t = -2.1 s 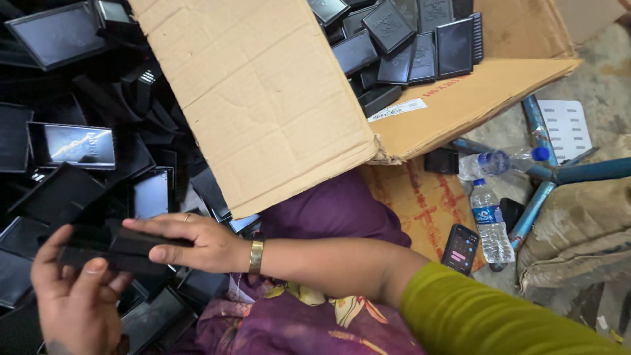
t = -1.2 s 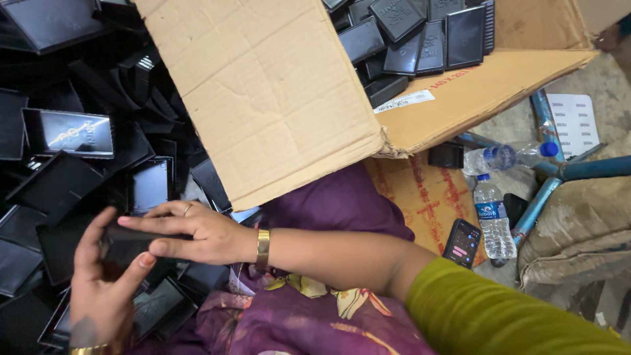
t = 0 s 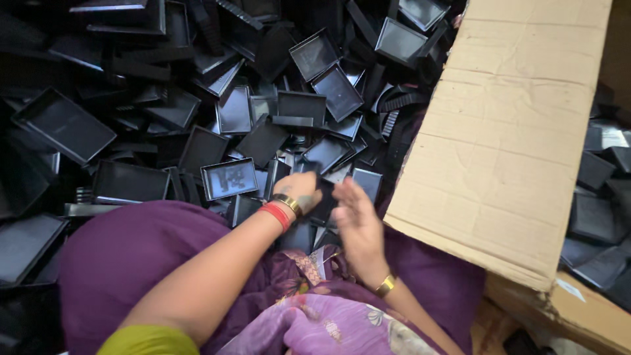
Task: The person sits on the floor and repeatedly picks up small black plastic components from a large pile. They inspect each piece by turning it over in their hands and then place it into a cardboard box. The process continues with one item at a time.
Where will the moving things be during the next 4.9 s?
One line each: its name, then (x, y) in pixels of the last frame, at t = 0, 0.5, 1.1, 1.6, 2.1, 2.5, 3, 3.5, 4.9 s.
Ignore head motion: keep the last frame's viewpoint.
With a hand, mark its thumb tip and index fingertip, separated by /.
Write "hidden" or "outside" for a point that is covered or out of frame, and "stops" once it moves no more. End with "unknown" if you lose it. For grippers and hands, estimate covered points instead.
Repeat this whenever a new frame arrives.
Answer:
black ribbed plastic case half: (321, 199) (352, 186) (343, 172) (352, 172) (312, 172) (328, 195) hidden hidden hidden
black plastic case half: hidden hidden (330, 171) (321, 171) (305, 179) (325, 199) hidden hidden hidden
black plastic case half: hidden hidden hidden hidden hidden hidden (292, 138) (350, 191) (323, 195)
left hand: (323, 193)/(312, 185) (284, 163)/(281, 154) (345, 178)/(329, 144) (338, 181)/(319, 149) (305, 165)/(299, 157) (311, 151)/(315, 166) (307, 158)/(299, 152) (259, 123)/(253, 112) (240, 85)/(199, 41)
right hand: (340, 207)/(350, 183) (353, 185)/(347, 183) (352, 185)/(342, 169) (356, 184)/(358, 164) (313, 202)/(322, 181) (354, 196)/(344, 196) (339, 211)/(357, 186) (349, 185)/(344, 185) (326, 188)/(318, 184)

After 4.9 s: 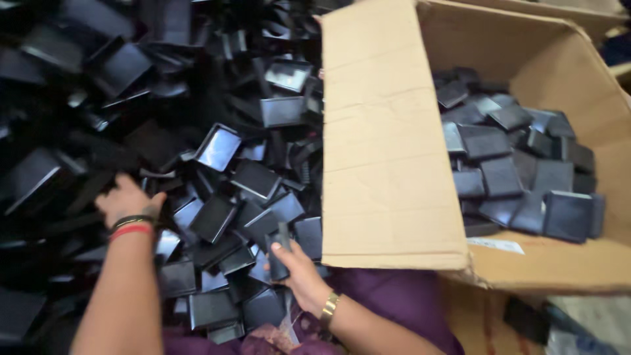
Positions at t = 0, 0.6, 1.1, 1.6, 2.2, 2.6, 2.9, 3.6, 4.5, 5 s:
black plastic case half: (279, 252) (258, 262) (268, 233) (268, 252) hidden hidden hidden hidden hidden hidden
black plastic case half: hidden (225, 241) (257, 242) (266, 258) hidden hidden hidden hidden hidden hidden
black plastic case half: hidden hidden hidden (275, 224) (278, 230) (277, 229) (275, 242) (275, 242) (283, 240) hidden
black ribbed plastic case half: hidden hidden hidden hidden hidden (223, 211) (265, 253) (266, 249) (279, 246) hidden
left hand: (169, 189)/(118, 169) (220, 244)/(208, 227) (267, 256)/(253, 222) (259, 226)/(249, 242) (219, 219)/(194, 211) (232, 232)/(199, 201) (276, 281)/(252, 214) (279, 280)/(261, 214) (220, 219)/(217, 221) (268, 253)/(264, 251)
right hand: (277, 245)/(272, 244) (264, 273)/(255, 252) (273, 245)/(264, 229) (271, 257)/(279, 270) (262, 255)/(269, 225) (275, 242)/(279, 215) (283, 255)/(275, 230) (281, 260)/(273, 234) (311, 231)/(306, 232) (287, 260)/(293, 226)

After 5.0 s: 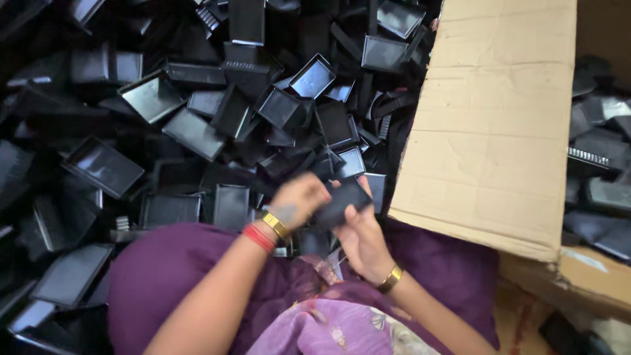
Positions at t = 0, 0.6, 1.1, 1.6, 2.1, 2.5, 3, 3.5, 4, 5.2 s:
black plastic case half: (342, 203) (355, 193) (344, 183) (340, 185) (346, 189) (346, 188) (332, 186) (518, 149) hidden hidden
black ribbed plastic case half: hidden (331, 165) (330, 190) (330, 188) (330, 191) (331, 191) (333, 178) (520, 145) hidden hidden
black ribbed plastic case half: hidden hidden hidden hidden hidden hidden hidden hidden (319, 168) (351, 197)
left hand: (330, 196)/(325, 193) (317, 164)/(321, 153) (340, 194)/(327, 164) (340, 199)/(329, 163) (339, 200)/(332, 156) (341, 202)/(333, 156) (321, 173)/(316, 169) (301, 154)/(290, 156) (304, 173)/(295, 172) (330, 206)/(327, 179)
right hand: (352, 206)/(361, 178) (375, 188)/(357, 183) (353, 194)/(346, 175) (346, 198)/(343, 175) (351, 199)/(347, 176) (352, 198)/(349, 175) (338, 197)/(342, 180) (494, 192)/(468, 159) (334, 213)/(340, 193) (344, 199)/(359, 183)

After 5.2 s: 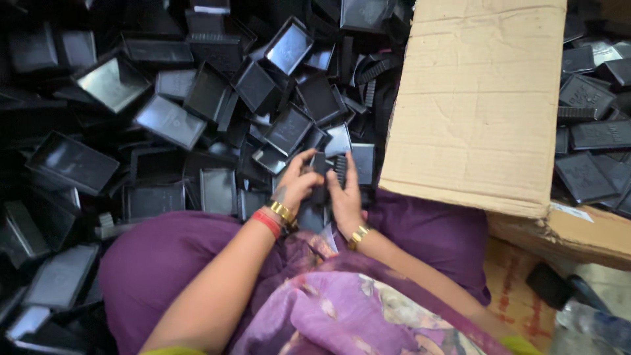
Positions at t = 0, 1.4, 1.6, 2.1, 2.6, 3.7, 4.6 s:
black ribbed plastic case half: (339, 170) (314, 164) (314, 169) hidden hidden hidden hidden
black plastic case half: (318, 176) (306, 169) (311, 172) hidden hidden hidden hidden
black plastic case half: hidden hidden hidden hidden (355, 168) (273, 176) hidden
left hand: (319, 180)/(314, 153) (313, 165)/(300, 152) (300, 144)/(286, 155) (273, 140)/(268, 137) (305, 192)/(289, 178) (268, 151)/(256, 158) (297, 156)/(285, 150)
right hand: (333, 172)/(347, 154) (313, 186)/(320, 160) (321, 175)/(313, 178) (355, 162)/(339, 150) (350, 164)/(347, 164) (288, 184)/(285, 187) (308, 200)/(331, 160)

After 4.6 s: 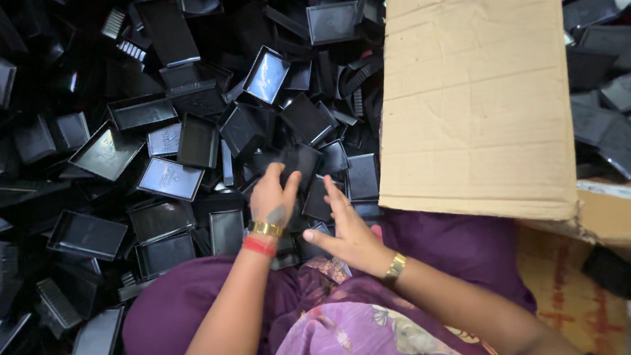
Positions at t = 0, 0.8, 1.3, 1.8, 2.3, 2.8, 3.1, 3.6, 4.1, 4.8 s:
black ribbed plastic case half: (300, 166) (356, 169) (347, 170) (337, 172) (318, 186) hidden hidden hidden hidden hidden
black plastic case half: hidden (329, 190) (323, 188) (321, 186) (312, 192) hidden hidden hidden hidden hidden
black ribbed plastic case half: hidden hidden hidden hidden hidden hidden (328, 195) (327, 187) (332, 177) (332, 165)
black plastic case half: hidden hidden hidden hidden hidden hidden hidden hidden (316, 187) (312, 175)
left hand: (297, 179)/(285, 175) (332, 203)/(318, 177) (320, 202)/(315, 168) (325, 188)/(302, 162) (308, 171)/(298, 170) (287, 191)/(271, 182) (299, 178)/(295, 175) (279, 166)/(259, 158) (320, 183)/(300, 167) (313, 176)/(298, 156)
right hand: (312, 228)/(329, 180) (356, 168)/(357, 155) (350, 168)/(347, 156) (345, 171)/(337, 159) (319, 207)/(321, 183) (425, 173)/(412, 140) (316, 224)/(329, 177) (345, 176)/(324, 184) (341, 174)/(328, 168) (346, 176)/(341, 154)

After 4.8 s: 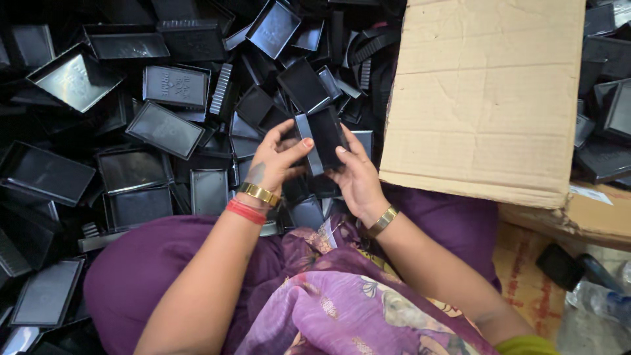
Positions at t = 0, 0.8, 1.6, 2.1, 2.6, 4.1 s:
black ribbed plastic case half: (328, 136) (312, 147) (253, 166) (220, 165) (286, 148) (304, 155)
black plastic case half: (307, 144) (299, 147) (248, 166) (216, 161) (280, 154) (298, 164)
left hand: (309, 143)/(293, 123) (306, 145)/(290, 129) (195, 132)/(234, 143) (196, 112)/(197, 152) (272, 162)/(271, 122) (294, 135)/(283, 134)
right hand: (342, 149)/(339, 127) (307, 175)/(317, 136) (270, 185)/(269, 162) (241, 190)/(249, 169) (303, 153)/(293, 145) (307, 179)/(309, 150)

